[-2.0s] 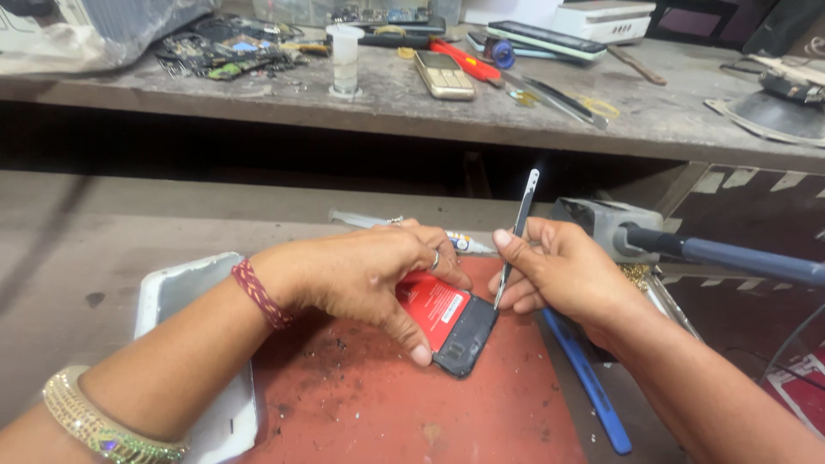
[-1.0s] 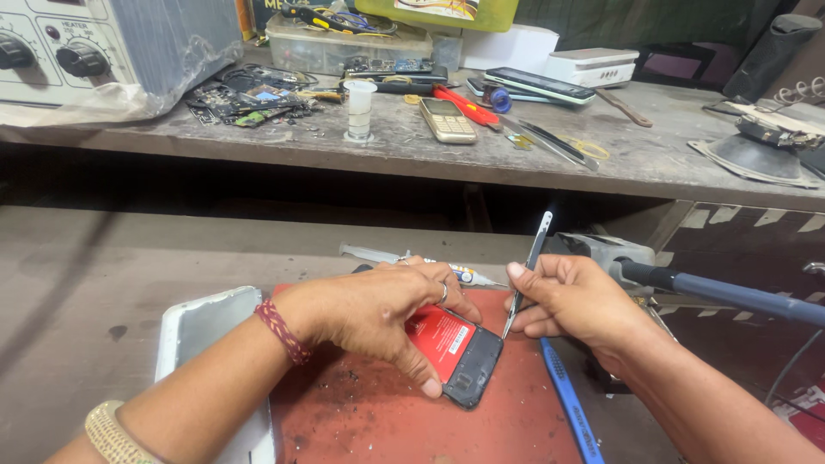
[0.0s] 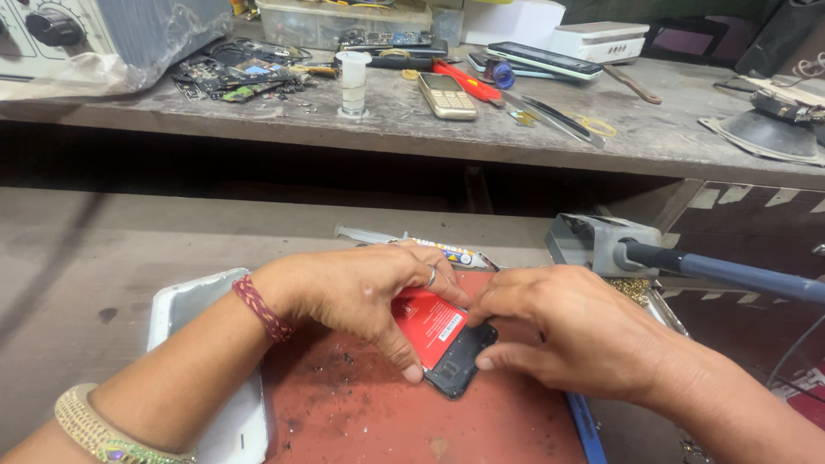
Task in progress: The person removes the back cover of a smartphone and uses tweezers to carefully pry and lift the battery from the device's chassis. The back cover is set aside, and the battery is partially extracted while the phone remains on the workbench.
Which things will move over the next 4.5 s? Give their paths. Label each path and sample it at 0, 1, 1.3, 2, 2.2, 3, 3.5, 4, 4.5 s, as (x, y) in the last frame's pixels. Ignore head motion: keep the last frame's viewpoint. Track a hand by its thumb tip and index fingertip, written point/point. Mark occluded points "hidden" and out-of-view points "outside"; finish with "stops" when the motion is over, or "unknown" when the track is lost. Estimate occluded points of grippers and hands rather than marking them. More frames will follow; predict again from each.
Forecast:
smartphone with red battery: (427, 324) (422, 329) (418, 329) (410, 336) (410, 338) (424, 332) stops
small black phone cover piece: (462, 358) (454, 369) (450, 369) (442, 373) (447, 375) (460, 366) stops
left hand: (404, 387)/(467, 307) (407, 385)/(442, 321) (403, 383)/(429, 323) (399, 382)/(434, 328) (402, 386)/(430, 336) (402, 395)/(453, 331) (403, 395)/(458, 326) (402, 394)/(457, 324) (402, 398)/(467, 327)
right hand: (493, 369)/(481, 328) (465, 403)/(477, 352) (455, 406)/(475, 351) (444, 409)/(431, 353) (458, 404)/(438, 356) (490, 323)/(468, 313) (486, 313)/(484, 304) (483, 323)/(497, 306) (481, 320)/(500, 297)

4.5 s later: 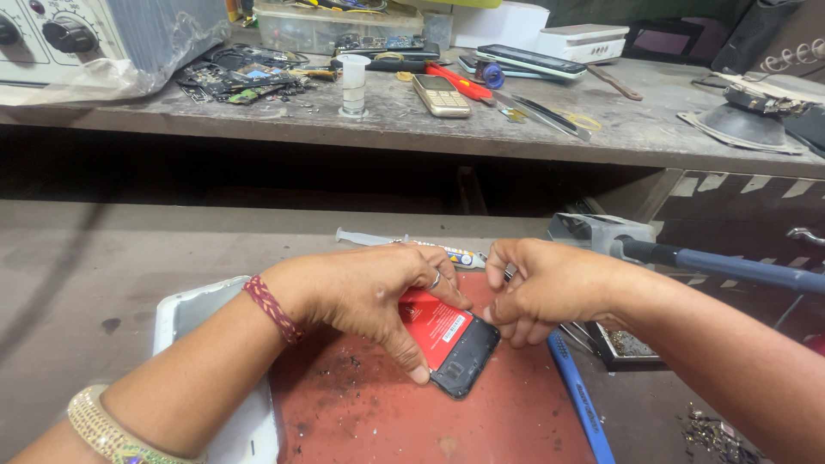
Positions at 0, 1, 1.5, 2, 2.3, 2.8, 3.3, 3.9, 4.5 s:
smartphone with red battery: (432, 325) (429, 325) (427, 326) (430, 312) (429, 309) (423, 327) (426, 304) (427, 304) (440, 309)
small black phone cover piece: (465, 357) (463, 356) (460, 362) (466, 360) (472, 364) (461, 371) (459, 337) (469, 333) (460, 323)
left hand: (410, 388)/(470, 318) (408, 387)/(467, 317) (406, 381)/(451, 319) (420, 358)/(448, 318) (421, 349)/(447, 314) (389, 368)/(441, 301) (409, 329)/(433, 301) (412, 317)/(426, 300) (418, 312)/(429, 298)
right hand: (483, 312)/(501, 290) (492, 311)/(497, 294) (482, 341)/(477, 329) (452, 353)/(470, 330) (450, 364)/(493, 334) (470, 346)/(487, 332) (464, 374)/(488, 338) (485, 343)/(478, 342) (482, 341)/(486, 346)

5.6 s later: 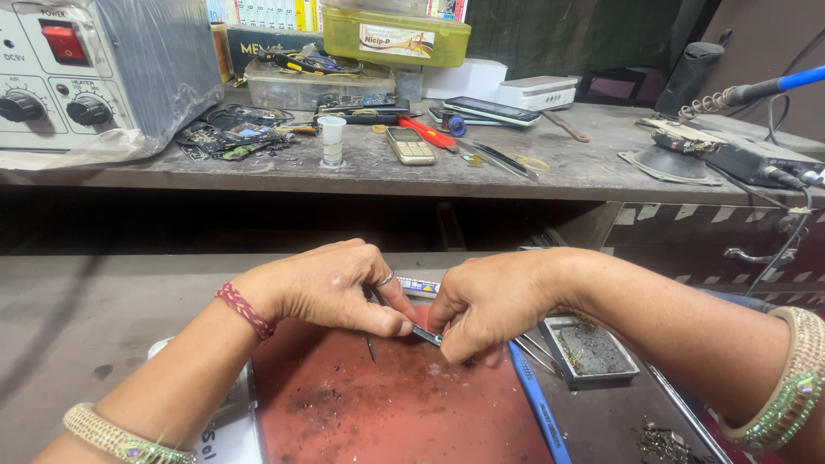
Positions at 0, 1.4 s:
smartphone with red battery: (415, 330) (399, 352)
small black phone cover piece: (434, 339) (470, 334)
left hand: (397, 334)/(406, 321) (365, 373)/(404, 325)
right hand: (452, 356)/(445, 355) (488, 318)/(462, 336)

